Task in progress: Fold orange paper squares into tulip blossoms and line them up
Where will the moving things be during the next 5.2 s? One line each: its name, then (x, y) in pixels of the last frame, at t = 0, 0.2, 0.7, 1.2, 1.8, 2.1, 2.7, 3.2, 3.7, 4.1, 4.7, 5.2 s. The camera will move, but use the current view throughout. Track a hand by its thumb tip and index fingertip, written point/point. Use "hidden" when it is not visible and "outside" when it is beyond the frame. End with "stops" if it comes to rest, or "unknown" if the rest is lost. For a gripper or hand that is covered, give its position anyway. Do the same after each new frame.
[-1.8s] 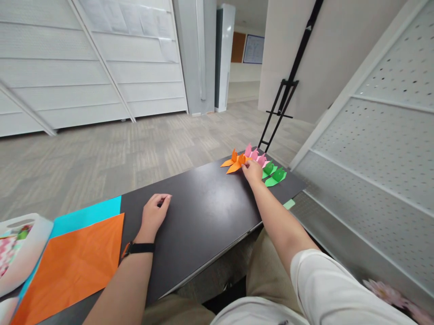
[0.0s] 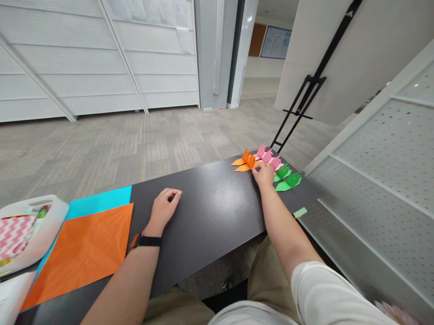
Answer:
orange paper square: (85, 250) (85, 250) (85, 250) (85, 250) (92, 247) (91, 247) (118, 215) (196, 202) (200, 204) stops
left hand: (180, 193)/(181, 195) (179, 192)/(180, 195) (175, 193)/(177, 196) (164, 193)/(165, 187) (115, 268)/(99, 252) (107, 266)/(93, 251) (108, 233)/(102, 224) (204, 211)/(200, 204) (203, 205)/(201, 196) (203, 201)/(198, 189) (202, 200)/(197, 187) (162, 196)/(151, 188)
right hand: (254, 169)/(256, 169) (254, 166)/(257, 170) (191, 178)/(197, 183) (194, 177)/(197, 183) (193, 179)/(197, 185) (198, 176)/(201, 182) (201, 173)/(203, 179) (208, 168)/(207, 171) (202, 183)/(197, 183) (197, 188)/(192, 185) (203, 194)/(200, 184) (203, 194)/(201, 183)

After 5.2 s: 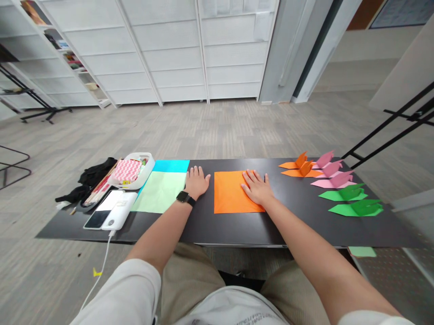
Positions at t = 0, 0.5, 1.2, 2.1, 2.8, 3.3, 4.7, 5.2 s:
orange paper square: (237, 191) (239, 192) (237, 200) (232, 211) (236, 200) stops
left hand: (209, 175)/(203, 166) (234, 204)/(234, 189) (233, 221)/(232, 198) (215, 227)/(220, 226) (210, 204)/(215, 203) (212, 204)/(210, 206) (239, 208)/(237, 194) (237, 206)/(235, 194)
right hand: (243, 184)/(243, 174) (243, 184)/(242, 174) (254, 208)/(251, 193) (258, 237)/(254, 215) (263, 204)/(257, 203) (259, 204)/(258, 200) (257, 206)/(254, 195) (260, 204)/(258, 193)

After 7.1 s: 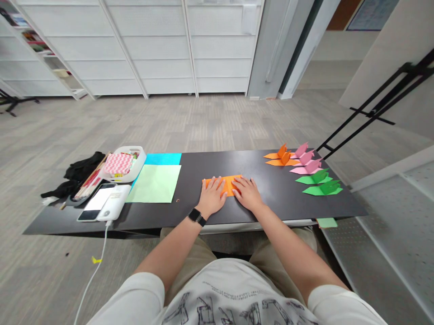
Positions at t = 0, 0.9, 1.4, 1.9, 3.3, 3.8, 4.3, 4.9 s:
orange paper square: (225, 186) (220, 186) (224, 183) (225, 183) (232, 186) (234, 184) (233, 185) (231, 186)
left hand: (225, 194)/(226, 182) (204, 192)/(209, 181) (226, 194)/(225, 187) (226, 192)/(226, 190) (221, 200)/(222, 197) stops
right hand: (235, 191)/(232, 183) (234, 190)/(232, 183) (250, 180)/(246, 175) (238, 181)/(238, 179) (245, 183)/(243, 175) (247, 177)/(252, 170) (245, 178)/(250, 171) (242, 180)/(246, 170)

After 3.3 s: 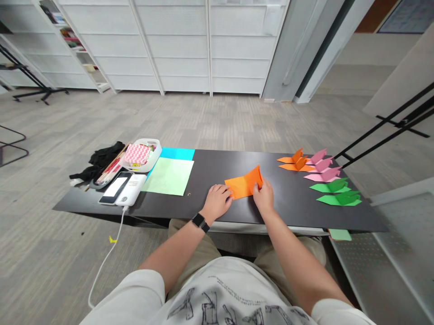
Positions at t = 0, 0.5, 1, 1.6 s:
right hand: (256, 184)/(255, 176) (259, 178)/(264, 172) (256, 179)/(263, 172) (254, 181)/(258, 171)

